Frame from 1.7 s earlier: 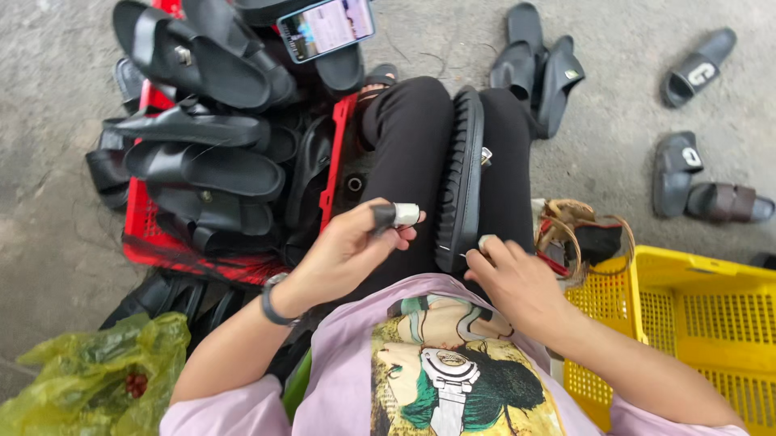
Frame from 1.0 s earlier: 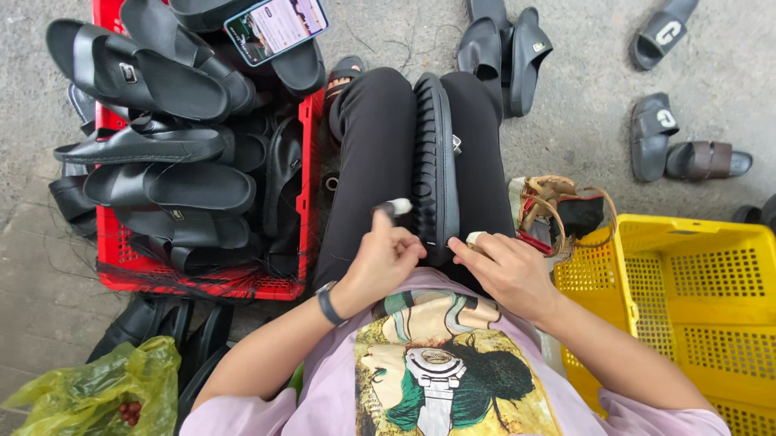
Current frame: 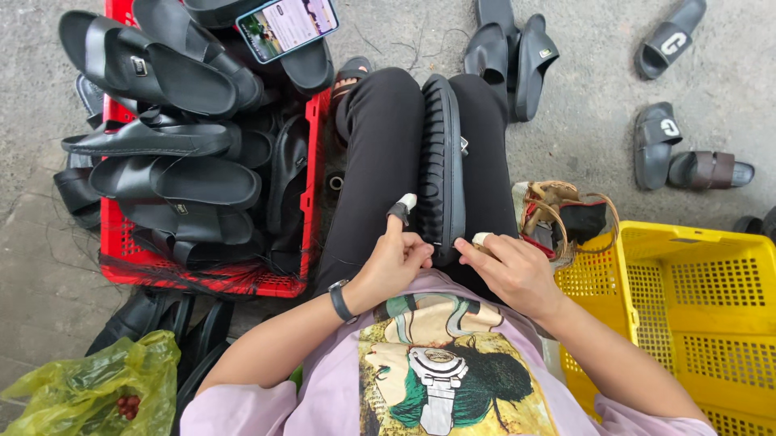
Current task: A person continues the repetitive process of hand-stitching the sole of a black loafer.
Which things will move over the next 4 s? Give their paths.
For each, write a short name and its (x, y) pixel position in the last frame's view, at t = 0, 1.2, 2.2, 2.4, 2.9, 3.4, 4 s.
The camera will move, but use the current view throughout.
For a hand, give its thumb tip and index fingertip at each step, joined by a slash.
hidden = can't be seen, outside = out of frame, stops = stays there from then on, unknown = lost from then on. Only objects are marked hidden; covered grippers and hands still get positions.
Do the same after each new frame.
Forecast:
black slide sandal with ridged sole and gold buckle: (441, 170) (437, 172) (441, 155) (435, 184) (435, 193) (439, 191) (442, 187)
stitching awl with wooden handle: (473, 248) hidden hidden hidden (463, 281) (479, 296) (506, 278)
thin black stitching thread: hidden (477, 233) (483, 220) (483, 220) (472, 240) (482, 243) (379, 266)
left hand: (434, 241)/(420, 232) (380, 251)/(353, 238) (445, 255)/(433, 203) (439, 286)/(426, 245) (433, 285)/(428, 284) (456, 299)/(433, 293) (476, 284)/(459, 283)
right hand: (468, 256)/(453, 241) (573, 253)/(560, 210) (460, 253)/(444, 234) (450, 281)/(445, 265) (453, 288)/(453, 267) (507, 327)/(482, 293) (481, 284)/(478, 265)

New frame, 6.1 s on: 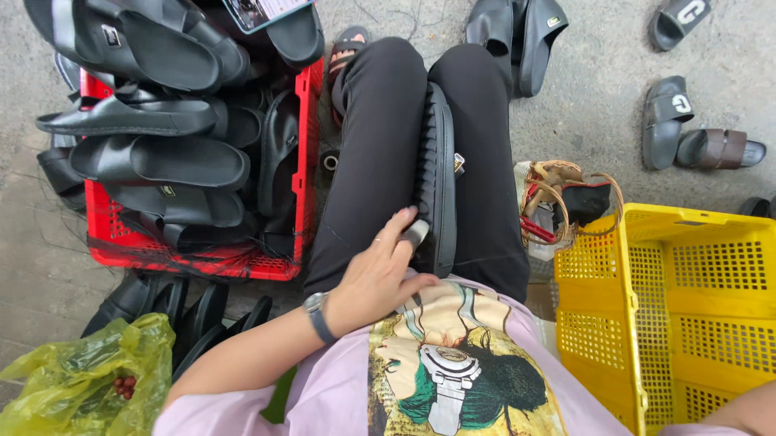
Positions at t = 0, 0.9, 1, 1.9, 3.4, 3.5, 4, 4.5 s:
black slide sandal with ridged sole and gold buckle: (436, 179) (437, 161) (436, 166) (435, 167) (437, 167) (437, 170) (437, 170) (442, 126)
stitching awl with wooden handle: hidden hidden hidden hidden (474, 262) (466, 280) (485, 254) (482, 251)
thin black stitching thread: (480, 259) (417, 172) (413, 187) (343, 193) (361, 239) (356, 244) (345, 242) (351, 193)
left hand: (440, 282)/(410, 249) (418, 82)/(436, 102) (394, 92)/(408, 121) (436, 260)/(409, 234) (440, 268)/(430, 278) (436, 274)/(422, 281) (431, 258)/(411, 269) (436, 174)/(448, 207)
right hand: (767, 282)/outside (463, 255)/(453, 254) (462, 262)/(450, 251) (457, 263)/(442, 244) (489, 269)/(478, 257) (481, 282)/(474, 274) (490, 275)/(475, 226) (486, 258)/(476, 255)

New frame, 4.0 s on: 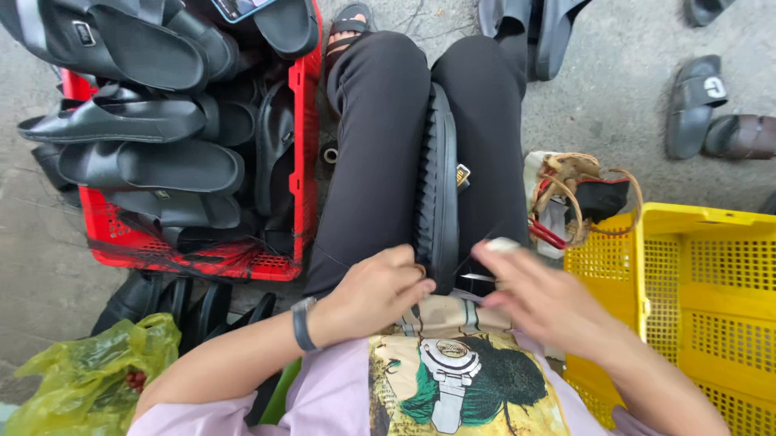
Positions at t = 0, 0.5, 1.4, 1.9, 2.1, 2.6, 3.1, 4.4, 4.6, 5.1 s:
black slide sandal with ridged sole and gold buckle: (438, 188) (441, 153) (435, 183) (436, 177) (435, 180) (434, 197) (438, 198) (445, 204) stops
stitching awl with wooden handle: (487, 279) (484, 276) (477, 271) (477, 269) (470, 273) (455, 283) hidden (503, 307) (497, 317) (492, 291)
thin black stitching thread: (339, 263) (342, 223) (345, 216) (346, 213) (377, 226) (478, 269) hidden (357, 269) stops
left hand: (429, 285)/(408, 294) (432, 214)/(446, 244) (431, 275)/(412, 227) (433, 270)/(417, 226) (440, 271)/(411, 242) (427, 317)/(394, 303) (446, 303)/(426, 286) (455, 309)/(432, 308) (457, 308)/(434, 310) (447, 323)/(425, 321)
right hand: (492, 300)/(477, 249) (488, 290)/(477, 285) (485, 281)/(453, 260) (480, 277)/(452, 255) (461, 275)/(444, 254) (460, 292)/(454, 275) (537, 303)/(498, 279) (474, 306)/(474, 308) (477, 315)/(466, 313) (499, 302)/(486, 285)

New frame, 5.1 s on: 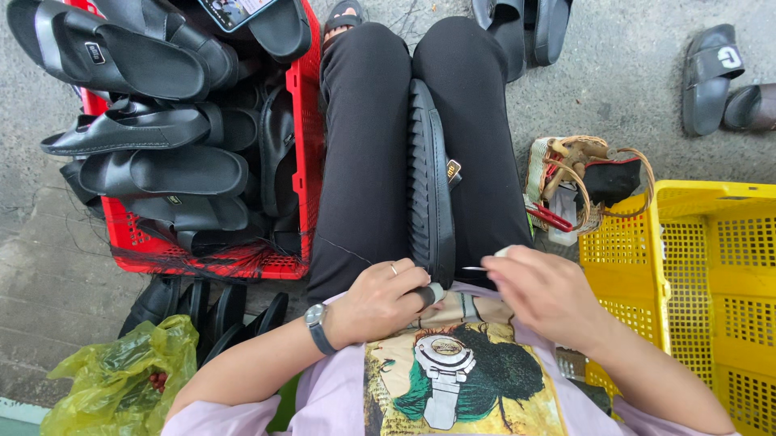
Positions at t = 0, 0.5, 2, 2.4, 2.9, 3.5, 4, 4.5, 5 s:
stitching awl with wooden handle: (485, 269) hidden hidden (456, 255) hidden hidden hidden (472, 244) (446, 247)
thin black stitching thread: (349, 252) hidden (473, 161) (478, 159) (347, 238) (468, 243) (403, 184) hidden hidden
left hand: (439, 301)/(420, 302) (431, 294)/(398, 275) (431, 265)/(409, 212) (412, 266)/(418, 251) (437, 259)/(428, 272) (433, 276)/(403, 259) (377, 110)/(386, 146) (432, 257)/(409, 210) (427, 272)/(404, 264)

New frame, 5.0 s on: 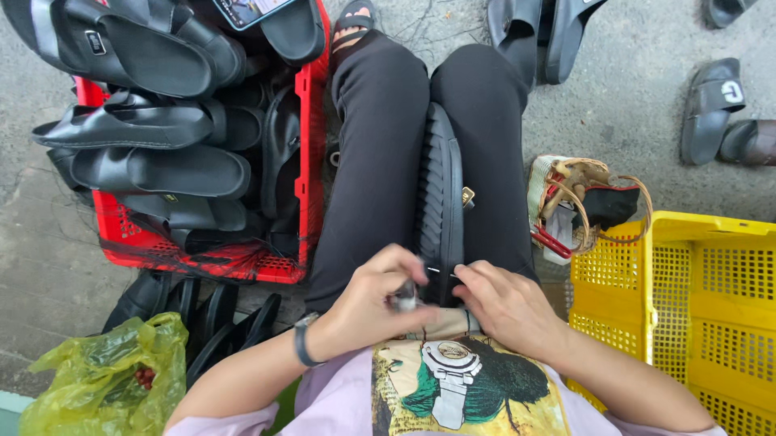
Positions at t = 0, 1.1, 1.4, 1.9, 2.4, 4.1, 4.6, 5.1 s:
stitching awl with wooden handle: (456, 276) (476, 293) (482, 298) (472, 273) hidden (480, 271) (484, 268) (489, 265)
thin black stitching thread: hidden hidden hidden (401, 213) hidden (356, 250) (480, 256) (441, 248)
left hand: (438, 305)/(415, 294) (442, 309)/(410, 282) (431, 272)/(441, 284) (364, 132)/(370, 150) (442, 282)/(421, 234) (450, 297)/(422, 304) (437, 281)/(411, 283) (402, 134)/(410, 167)
right hand: (461, 289)/(457, 270) (688, 251)/(683, 261) (483, 308)/(473, 270) (481, 278)/(461, 260) (496, 288)/(460, 260) (500, 286)/(491, 274) (573, 285)/(558, 260) (473, 281)/(463, 268)

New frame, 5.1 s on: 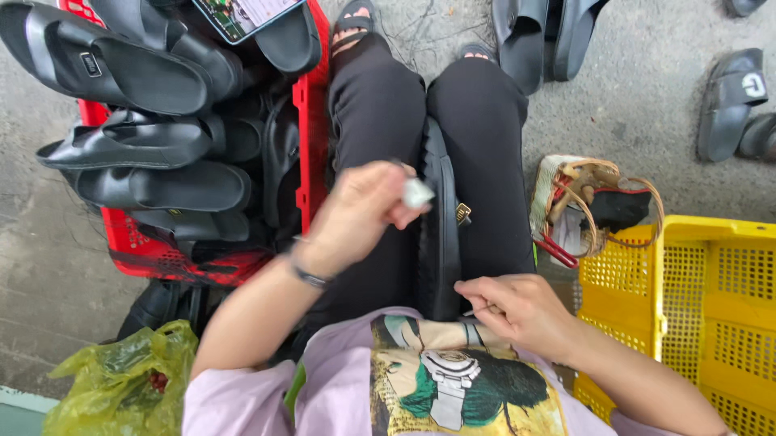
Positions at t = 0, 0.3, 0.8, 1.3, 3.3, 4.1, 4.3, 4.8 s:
black slide sandal with ridged sole and gold buckle: (440, 218) (434, 221) (435, 219) (435, 221) (421, 221) (434, 219) (431, 203) (431, 219)
stitching awl with wooden handle: (485, 286) (488, 285) (471, 282) (455, 279) hidden (505, 321) (506, 319) (486, 279)
thin black stitching thread: (436, 271) (404, 269) hidden hidden hidden (334, 264) (336, 231) (392, 256)
left hand: (391, 162)/(399, 196) (379, 243)/(374, 205) (435, 298)/(411, 250) (426, 289)/(406, 261) (439, 336)/(422, 339) (421, 288)/(410, 299) (416, 230)/(437, 245) (349, 211)/(348, 184)
right hand: (469, 302)/(459, 288) (496, 285)/(456, 273) (463, 287)/(454, 274) (458, 294)/(455, 274) (582, 290)/(553, 261) (483, 313)/(471, 300) (480, 303)/(465, 293) (489, 284)/(453, 267)

